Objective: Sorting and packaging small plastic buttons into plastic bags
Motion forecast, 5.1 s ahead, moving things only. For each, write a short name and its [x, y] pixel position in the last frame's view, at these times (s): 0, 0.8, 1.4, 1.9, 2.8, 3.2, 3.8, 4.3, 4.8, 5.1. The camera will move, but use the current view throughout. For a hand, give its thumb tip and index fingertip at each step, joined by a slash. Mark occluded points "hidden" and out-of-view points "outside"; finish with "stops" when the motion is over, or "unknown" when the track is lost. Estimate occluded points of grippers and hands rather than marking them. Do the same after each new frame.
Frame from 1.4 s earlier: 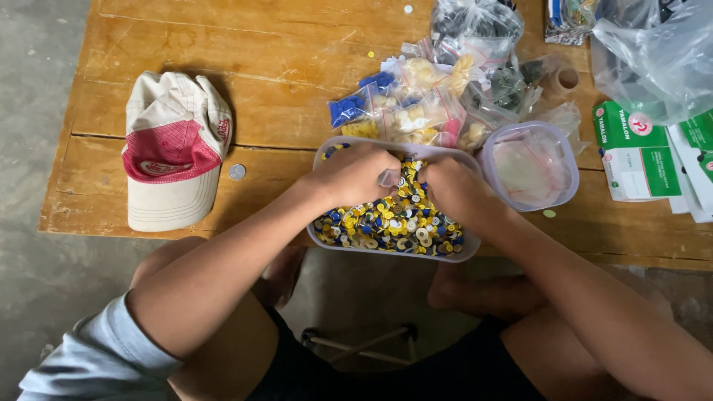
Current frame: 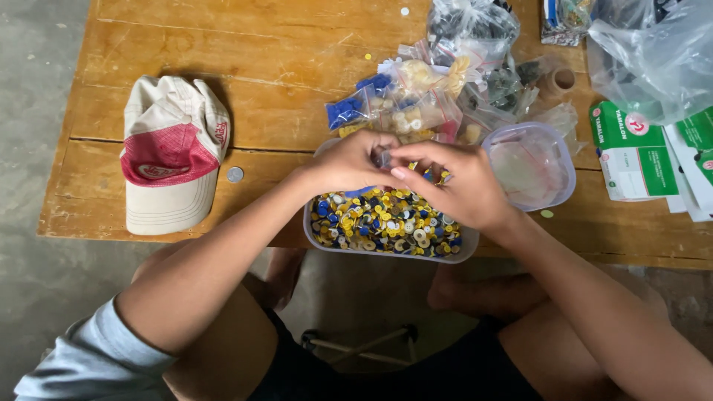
small clear zip bag of blue buttons: [381, 163] [390, 153] [386, 152] [393, 155] [389, 130] [387, 126] [394, 160] [395, 157] [390, 131] [391, 129]
blue plastic button: hidden hidden hidden [412, 174] [410, 171] [427, 148] [425, 135] hidden hidden hidden
left hand: [409, 184]/[403, 167] [404, 176]/[393, 169] [397, 172]/[391, 136] [407, 180]/[403, 151] [410, 155]/[408, 143] [403, 148]/[400, 135] [417, 145]/[423, 143] [409, 139]/[418, 136] [403, 106]/[409, 117] [407, 139]/[400, 128]
right hand: [400, 169]/[391, 149] [432, 171]/[430, 174] [425, 211]/[432, 204] [411, 184]/[410, 171] [409, 168]/[404, 149] [426, 147]/[421, 129] [435, 132]/[427, 108] [435, 137]/[424, 120] [423, 224]/[444, 232] [388, 217]/[384, 213]

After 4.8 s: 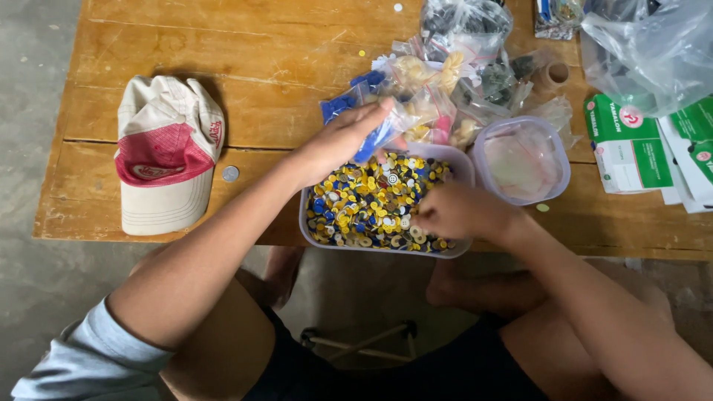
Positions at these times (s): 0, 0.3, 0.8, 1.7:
small clear zip bag of blue buttons: [384, 129] [385, 127] [381, 126] [397, 186]
left hand: [396, 104]/[403, 115] [401, 137]/[395, 126] [394, 146]/[397, 130] [373, 181]/[386, 181]
right hand: [419, 222]/[440, 229] [384, 215]/[380, 211] [424, 190]/[428, 179] [420, 200]/[409, 194]

